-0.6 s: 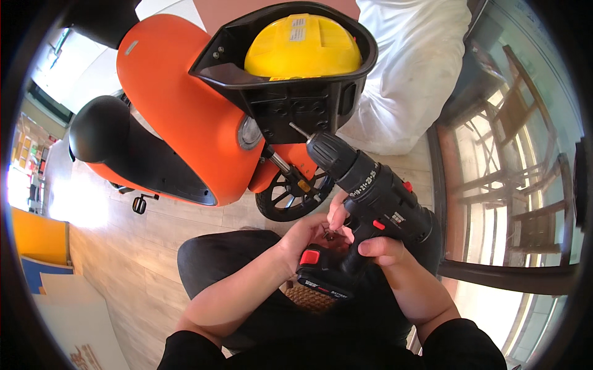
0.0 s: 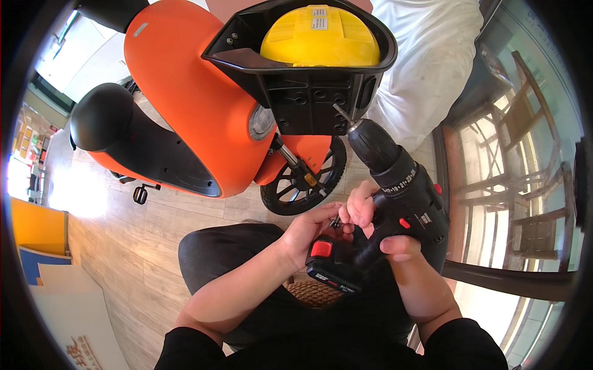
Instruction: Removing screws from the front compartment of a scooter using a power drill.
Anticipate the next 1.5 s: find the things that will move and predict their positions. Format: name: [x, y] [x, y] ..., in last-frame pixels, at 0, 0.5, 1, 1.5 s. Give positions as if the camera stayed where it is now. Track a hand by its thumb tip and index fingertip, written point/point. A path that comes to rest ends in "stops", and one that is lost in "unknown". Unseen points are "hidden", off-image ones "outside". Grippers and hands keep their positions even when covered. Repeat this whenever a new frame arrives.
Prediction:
black and red cordless drill: [400, 205] [433, 203] [456, 191] [454, 185]
metal socket bit with small screws: [335, 222] [312, 193] [315, 190] [317, 187]
left hand: [338, 205]/[347, 213] [315, 178]/[323, 182] [269, 124]/[270, 135] [309, 167]/[338, 162]
right hand: [386, 248]/[367, 221] [429, 246]/[400, 215] [462, 225]/[438, 186] [461, 217]/[442, 180]

